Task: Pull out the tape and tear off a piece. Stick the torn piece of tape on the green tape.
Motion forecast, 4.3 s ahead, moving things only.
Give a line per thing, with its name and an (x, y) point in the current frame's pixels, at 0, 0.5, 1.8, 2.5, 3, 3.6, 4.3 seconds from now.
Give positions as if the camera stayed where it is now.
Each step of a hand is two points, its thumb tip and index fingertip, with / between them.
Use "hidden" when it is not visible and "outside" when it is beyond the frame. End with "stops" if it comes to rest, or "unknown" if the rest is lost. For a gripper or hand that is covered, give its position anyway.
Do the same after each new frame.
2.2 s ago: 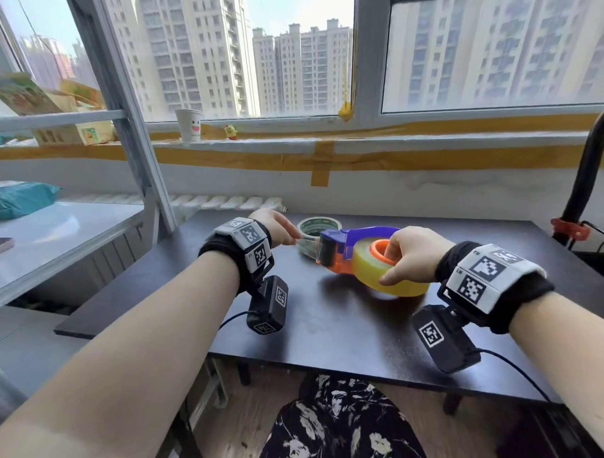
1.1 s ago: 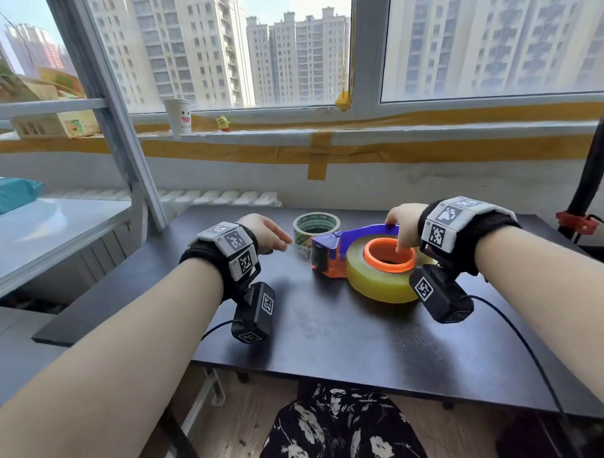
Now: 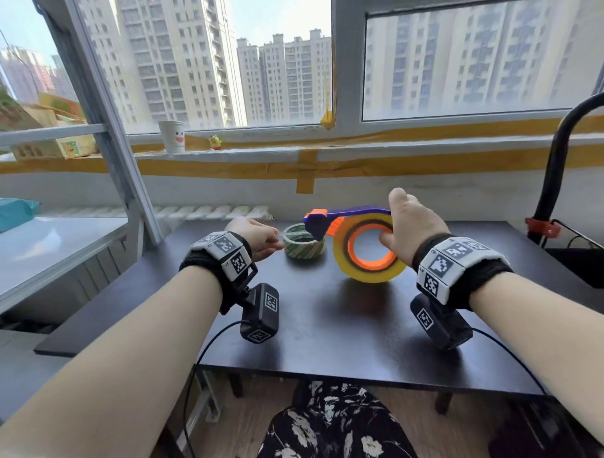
purple and orange tape dispenser with yellowish roll: (361, 241) (355, 245) (329, 254) (345, 250) (348, 233) (335, 211) (346, 223)
piece of clear tape: hidden hidden hidden hidden (290, 218) (293, 209) (301, 200)
left hand: (270, 236)/(278, 235) (279, 222)/(272, 221) (270, 222)/(268, 236) (286, 210)/(284, 219) (285, 198)/(282, 207) (292, 198)/(287, 202) (297, 179)/(291, 185)
right hand: (381, 232)/(392, 210) (373, 242)/(365, 202) (315, 231)/(319, 221) (330, 234)/(340, 235) (341, 206)/(359, 222) (329, 192)/(349, 197) (347, 208)/(367, 215)

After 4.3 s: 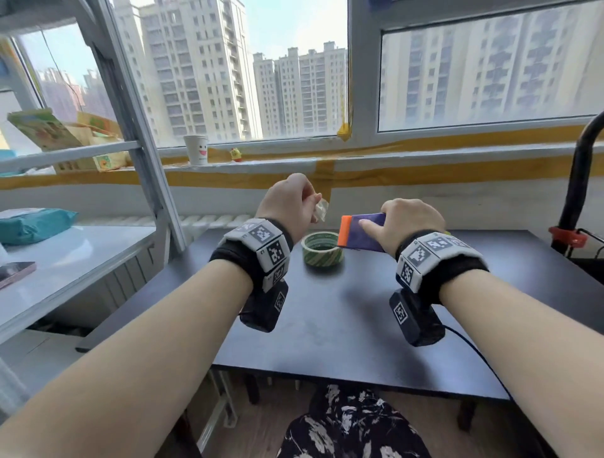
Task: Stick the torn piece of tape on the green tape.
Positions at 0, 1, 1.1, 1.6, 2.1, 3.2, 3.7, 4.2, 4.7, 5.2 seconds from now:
purple and orange tape dispenser with yellowish roll: (364, 232) (395, 259) (397, 263) (398, 273) (396, 273) (425, 261) (425, 261) (425, 261) (389, 272) (407, 243)
piece of clear tape: (321, 210) (355, 231) (356, 231) (356, 235) (354, 234) (314, 241) (316, 251) (319, 251) hidden hidden
left hand: (318, 190)/(312, 196) (347, 214)/(347, 223) (349, 216)/(349, 224) (353, 221)/(351, 227) (344, 226)/(344, 226) (308, 237)/(307, 240) (317, 247)/(310, 253) (318, 236)/(300, 245) (349, 243)/(337, 253) (369, 236)/(362, 246)
right hand: (365, 217)/(385, 225) (394, 250)/(405, 252) (394, 256)/(405, 256) (388, 285)/(411, 271) (387, 284)/(410, 271) (324, 237)/(322, 233) (323, 246)/(325, 245) (333, 241)/(335, 239) (376, 284)/(407, 272) (402, 239)/(415, 243)

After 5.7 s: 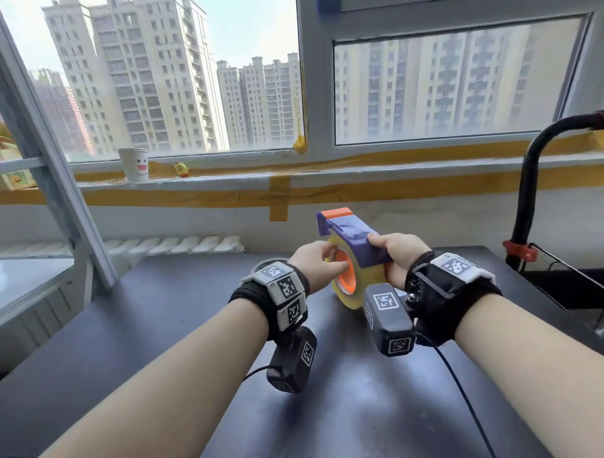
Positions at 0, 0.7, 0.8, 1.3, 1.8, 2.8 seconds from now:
purple and orange tape dispenser with yellowish roll: (357, 257) (367, 254) (367, 253) (356, 254) (365, 271) (357, 276)
left hand: (347, 261)/(341, 253) (371, 264)/(358, 263) (376, 268)/(353, 274) (354, 280)/(344, 272) (357, 292)/(365, 271) (334, 255)/(324, 240)
right hand: (361, 239)/(359, 244) (374, 226)/(362, 237) (376, 225)/(362, 236) (373, 229)/(356, 241) (388, 246)/(390, 255) (374, 240)/(380, 257)

